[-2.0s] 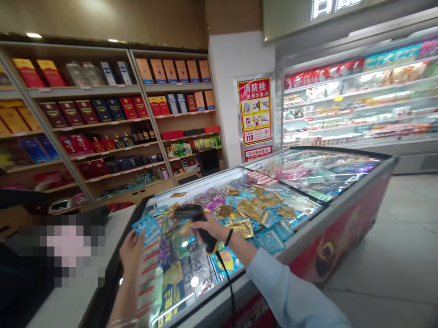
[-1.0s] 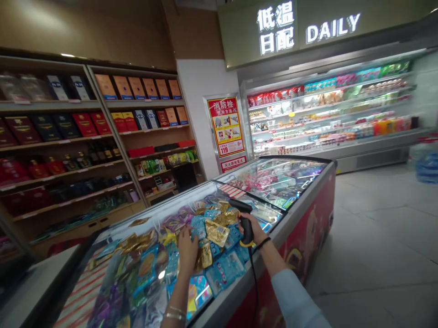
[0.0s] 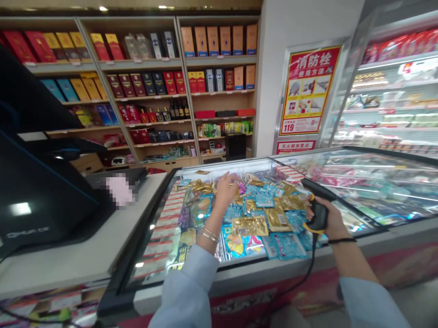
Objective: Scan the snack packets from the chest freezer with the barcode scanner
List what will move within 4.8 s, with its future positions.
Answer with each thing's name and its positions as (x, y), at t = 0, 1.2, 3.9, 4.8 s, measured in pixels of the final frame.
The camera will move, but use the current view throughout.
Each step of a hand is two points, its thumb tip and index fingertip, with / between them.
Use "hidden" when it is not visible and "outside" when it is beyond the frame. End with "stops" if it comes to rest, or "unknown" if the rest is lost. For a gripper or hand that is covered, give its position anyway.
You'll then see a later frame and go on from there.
black and yellow barcode scanner: (318, 205) (219, 207) (219, 202) (201, 212)
gold snack packet: hidden (180, 195) (175, 192) (169, 188)
left hand: (235, 182)/(238, 179) (184, 197)/(186, 194) (167, 196)/(166, 196) (160, 192)/(160, 194)
right hand: (314, 196)/(310, 198) (212, 202)/(211, 206) (213, 198)/(213, 201) (192, 216)/(197, 217)

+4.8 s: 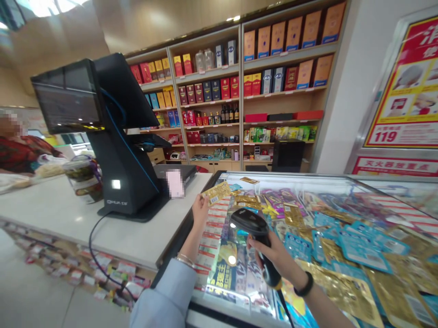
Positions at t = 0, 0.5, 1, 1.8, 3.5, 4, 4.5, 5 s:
black and yellow barcode scanner: (258, 239) (259, 239) (261, 237) outside (281, 229) (282, 227) (282, 231) (264, 228)
gold snack packet: (217, 193) (217, 193) (217, 200) (357, 221) hidden hidden hidden hidden
gold snack packet: hidden hidden hidden (255, 201) (245, 197) (243, 200) (232, 199) (219, 197)
left hand: (208, 195)/(207, 197) (208, 195)/(208, 196) (209, 200)/(207, 200) (338, 215)/(336, 207) (238, 196)/(240, 194) (244, 207)/(241, 198) unknown
right hand: (247, 242)/(250, 243) (247, 241)/(252, 243) (252, 236)/(254, 237) outside (274, 221)/(272, 226) (276, 220)/(272, 224) (275, 222)/(271, 227) (253, 226)/(255, 232)

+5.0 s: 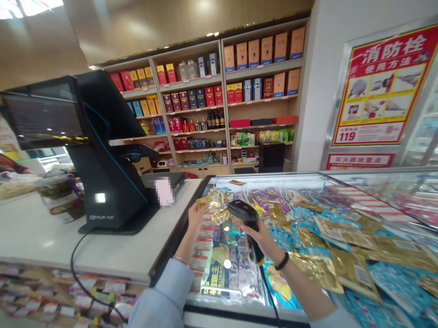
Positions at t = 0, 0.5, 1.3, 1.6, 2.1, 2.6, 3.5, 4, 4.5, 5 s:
black and yellow barcode scanner: (249, 225) (248, 229) (249, 229) (249, 229) (248, 228) (265, 231) outside (434, 277) stops
gold snack packet: (209, 201) (208, 201) (208, 201) (208, 201) (208, 200) (236, 204) (317, 215) (323, 231) (330, 235) (336, 235)
right hand: (239, 224)/(242, 229) (238, 227)/(241, 231) (238, 228)/(242, 232) (239, 228)/(243, 232) (238, 229)/(241, 232) (253, 229)/(254, 233) outside (422, 261)/(406, 264) (427, 264)/(411, 265) (430, 268)/(415, 267)

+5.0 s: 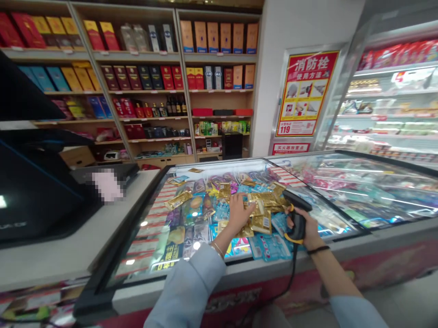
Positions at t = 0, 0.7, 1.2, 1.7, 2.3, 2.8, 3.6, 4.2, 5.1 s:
black and yellow barcode scanner: (297, 214) (240, 195) (204, 204) (199, 211) (200, 209) (194, 212) (194, 214) (222, 208) (300, 211)
gold snack packet: (179, 199) (179, 202) (182, 201) (184, 204) (173, 196) (165, 189) (168, 189) (176, 193) (250, 195)
left hand: (253, 203)/(249, 198) (161, 202)/(161, 199) (171, 207)/(165, 206) (170, 209)/(168, 204) (162, 199)/(160, 201) (152, 193)/(150, 197) (154, 193)/(153, 197) (164, 196)/(161, 197) (246, 202)/(244, 200)
right hand: (295, 210)/(291, 211) (237, 191)/(234, 193) (198, 200)/(196, 205) (194, 207)/(193, 209) (194, 206)/(193, 208) (183, 214)/(190, 218) (184, 217)/(189, 219) (216, 207)/(217, 209) (298, 204)/(292, 208)

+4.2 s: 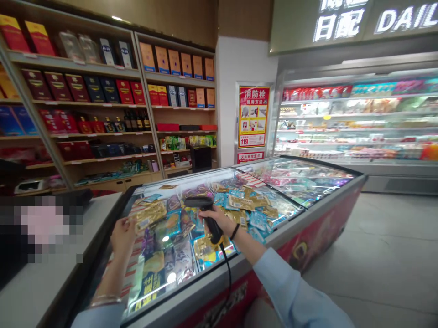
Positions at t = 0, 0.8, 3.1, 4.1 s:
black and yellow barcode scanner: (207, 214) (265, 204) (202, 202) (180, 218)
gold snack packet: (151, 214) (229, 200) hidden hidden
left hand: (137, 219)/(132, 221) (224, 206)/(223, 206) (147, 228)/(147, 226) unknown
right hand: (201, 214)/(202, 217) (263, 199)/(260, 203) (196, 200)/(195, 203) (172, 216)/(175, 221)

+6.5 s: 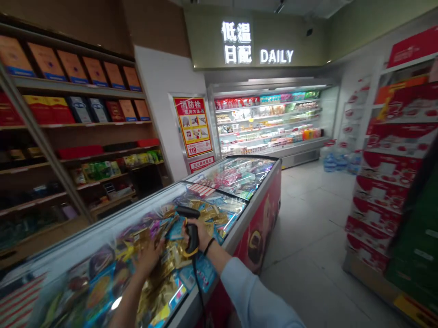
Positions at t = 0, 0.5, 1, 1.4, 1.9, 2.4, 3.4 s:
black and yellow barcode scanner: (191, 226) (190, 226) (164, 232) (94, 294) (91, 307) (74, 309) (73, 315)
right hand: (187, 217)/(184, 224) (186, 220)/(184, 229) (155, 230)/(155, 235) (77, 302)/(80, 303) (74, 311)/(76, 316) (46, 323)/(63, 319) outside/(65, 322)

